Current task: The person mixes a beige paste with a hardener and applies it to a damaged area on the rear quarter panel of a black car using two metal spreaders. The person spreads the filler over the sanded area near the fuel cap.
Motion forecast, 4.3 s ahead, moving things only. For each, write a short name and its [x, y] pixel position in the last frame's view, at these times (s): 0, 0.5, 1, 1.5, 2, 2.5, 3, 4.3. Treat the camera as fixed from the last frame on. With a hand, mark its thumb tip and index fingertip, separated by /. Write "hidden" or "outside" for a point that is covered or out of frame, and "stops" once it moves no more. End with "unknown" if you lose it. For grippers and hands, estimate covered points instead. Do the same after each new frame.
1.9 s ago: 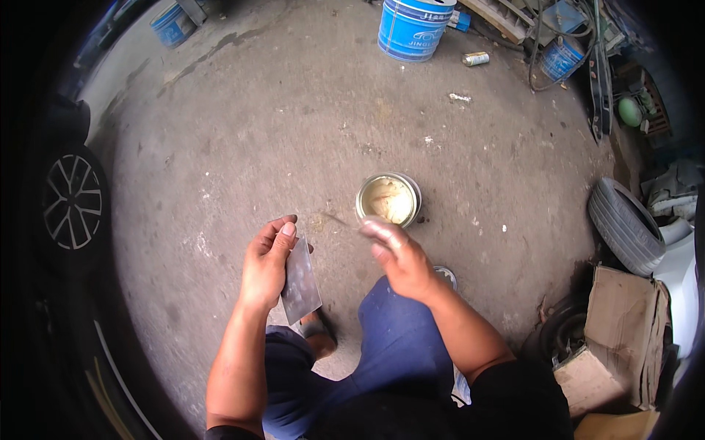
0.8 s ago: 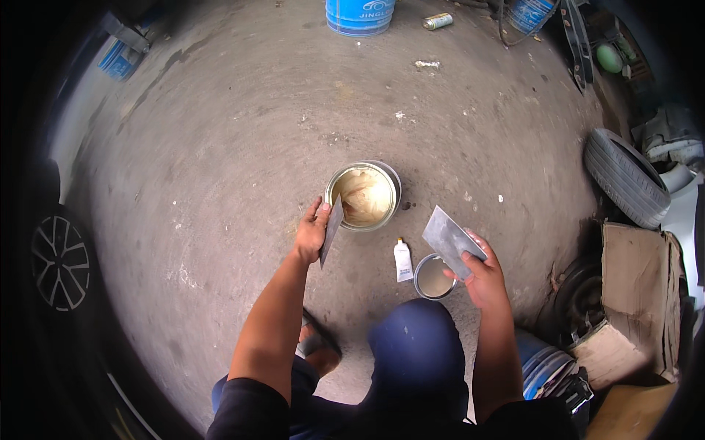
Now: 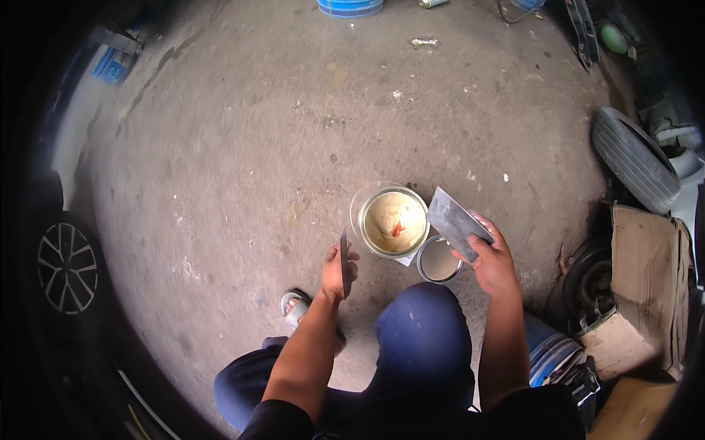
shiny metal spreader: [345, 264] [368, 260] [364, 263] [360, 269] [357, 264] [354, 262] [355, 252] [287, 257]
dark metal spreader: [458, 224] [407, 230] [394, 221] [385, 217] [380, 215] [393, 218] [410, 223] [425, 232]
left hand: [343, 248]/[347, 243] [364, 243]/[349, 224] [364, 246]/[358, 229] [361, 245]/[355, 229] [356, 246]/[354, 228] [356, 248]/[352, 226] [359, 238]/[355, 222] [285, 232]/[279, 233]
right hand: [471, 237]/[471, 215] [410, 232]/[413, 214] [394, 217]/[403, 201] [385, 214]/[385, 204] [382, 215]/[379, 207] [383, 231]/[373, 223] [436, 238]/[419, 221] [432, 243]/[428, 222]

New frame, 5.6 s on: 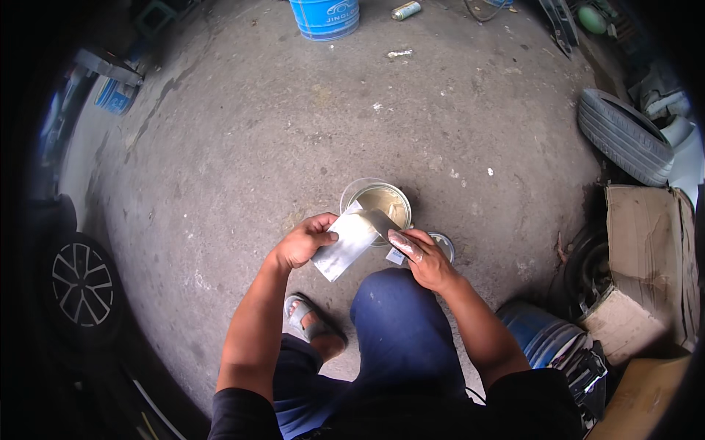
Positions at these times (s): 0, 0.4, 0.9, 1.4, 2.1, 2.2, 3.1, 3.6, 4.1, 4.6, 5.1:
shiny metal spreader: [345, 241] [332, 228] [277, 228] [279, 236] [226, 235] [215, 236] [198, 230] [233, 230] [249, 252] [256, 271] [194, 225]
dark metal spreader: [384, 227] [390, 224] [423, 226] [391, 207] [314, 241] [322, 212] [325, 236] [291, 228] [248, 243] [265, 246] [338, 231]
left hand: [338, 237]/[347, 228] [321, 226]/[329, 215] [263, 227]/[270, 210] [265, 244]/[262, 224] [224, 254]/[209, 235] [213, 256]/[199, 238] [197, 262]/[186, 224] [253, 269]/[233, 226] [229, 266]/[230, 226] [234, 277]/[239, 238] [190, 249]/[186, 219]
right hand: [411, 251]/[393, 236] [407, 246]/[390, 233] [443, 249]/[426, 233] [415, 226]/[441, 172] [333, 242]/[304, 227] [345, 234]/[341, 190] [349, 232]/[349, 170] [303, 219]/[302, 153] [314, 252]/[220, 212] [324, 273]/[234, 219] [363, 234]/[365, 157]

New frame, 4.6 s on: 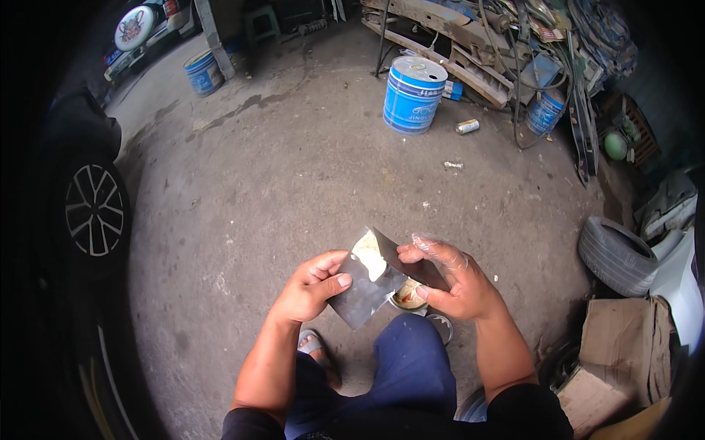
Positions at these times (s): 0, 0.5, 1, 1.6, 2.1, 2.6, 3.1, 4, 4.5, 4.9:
shiny metal spreader: [365, 280] [339, 234] [356, 240] [377, 242] [357, 276] [350, 240] [368, 244] [368, 247] [330, 230] [386, 259]
dark metal spreader: [408, 262] [417, 276] [398, 267] [396, 261] [399, 260] [422, 235] [408, 276] [400, 246] [407, 241] [459, 270]
left hand: [349, 279]/[358, 257] [331, 247]/[330, 227] [349, 264]/[351, 234] [358, 273]/[365, 244] [345, 278]/[355, 251] [341, 252]/[340, 230] [359, 256]/[351, 233] [359, 258]/[352, 237] [325, 244]/[316, 221] [377, 266]/[375, 247]
right hand: [423, 289]/[415, 241] [435, 280]/[444, 239] [415, 270]/[426, 226] [412, 254]/[419, 209] [421, 289]/[409, 246] [441, 256]/[440, 208] [408, 278]/[401, 237] [402, 277]/[408, 230] [430, 250]/[442, 222] [445, 259]/[418, 224]

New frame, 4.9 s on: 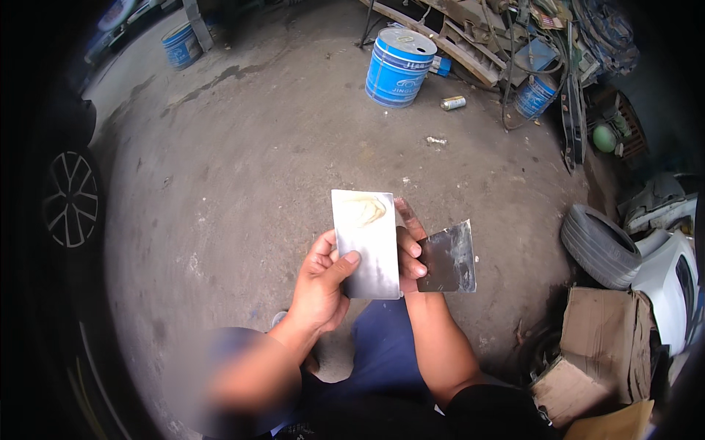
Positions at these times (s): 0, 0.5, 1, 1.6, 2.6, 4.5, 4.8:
shiny metal spreader: [366, 244] [356, 232] [339, 224] [311, 215] [334, 263] [299, 227] [299, 226]
dark metal spreader: [446, 258] [399, 272] [387, 258] [379, 253] [387, 252] [407, 276] [412, 281]
left hand: [355, 252]/[354, 230] [347, 244]/[345, 218] [328, 239]/[320, 210] [312, 242]/[300, 206] [324, 260]/[335, 236] [279, 241]/[287, 210] [279, 242]/[288, 211]
right hand: [431, 245]/[402, 205] [369, 230]/[346, 224] [383, 226]/[380, 206] [396, 255]/[412, 212] [418, 280]/[396, 237] [413, 293]/[408, 276] [412, 298]/[403, 283]

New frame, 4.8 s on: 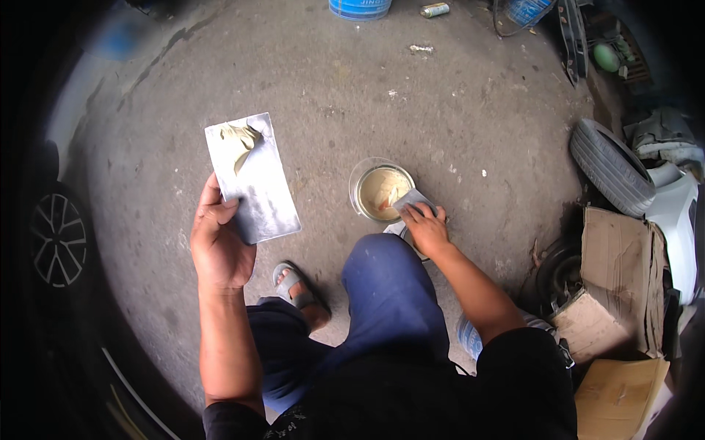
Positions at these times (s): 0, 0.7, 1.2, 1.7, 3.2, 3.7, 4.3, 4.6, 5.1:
shiny metal spreader: [253, 178] [341, 228] [302, 174] [342, 190] [314, 190] [316, 181] [315, 172] [328, 193] [331, 222]
dark metal spreader: [414, 206] [407, 218] [422, 219] [394, 200] [406, 173] [391, 200] [369, 197] [435, 144] [401, 188]
left hand: [232, 207]/[236, 163] [319, 234]/[336, 201] [297, 210]/[282, 163] [328, 223]/[341, 191] [297, 205]/[291, 164] [299, 213]/[299, 165] [316, 212]/[319, 177] [308, 212]/[314, 183] [305, 226]/[314, 189]
right hand: [417, 225]/[405, 210] [431, 239]/[420, 195] [441, 227]/[451, 164] [424, 200]/[435, 119] [428, 180]/[427, 121] [417, 204]/[415, 137] [397, 187]/[397, 116] [457, 188]/[489, 98] [423, 213]/[396, 178]

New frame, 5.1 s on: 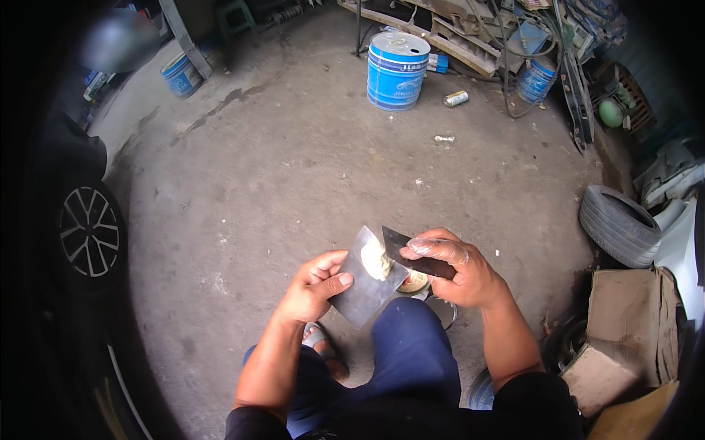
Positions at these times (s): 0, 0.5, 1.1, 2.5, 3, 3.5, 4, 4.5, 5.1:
shiny metal spreader: [367, 277] [316, 278] [315, 249] [354, 267] [388, 290] [345, 267] [309, 269] [296, 273] [278, 276]
dark metal spreader: [416, 254] [367, 269] [347, 306] [402, 260] [393, 235] [342, 229] [310, 235] [293, 242] [275, 247]
round metal can lid: [442, 313] [442, 313] [442, 313] [442, 313] [442, 313] [442, 313] [436, 316] [451, 308] [412, 267]
left hand: [348, 277]/[356, 253] [308, 279]/[344, 271] [307, 263]/[328, 247] [337, 268]/[342, 259] [373, 288]/[382, 270] [331, 269]/[332, 249] [296, 270]/[296, 254] [283, 276]/[284, 259] [265, 281]/[265, 263]
right hand: [432, 274]/[413, 246] [386, 262]/[376, 215] [363, 289]/[355, 241] [413, 270]/[407, 246] [411, 252]/[435, 214] [476, 286]/[478, 280] [451, 323]/[460, 320] [466, 312]/[480, 300] [409, 301]/[397, 287]

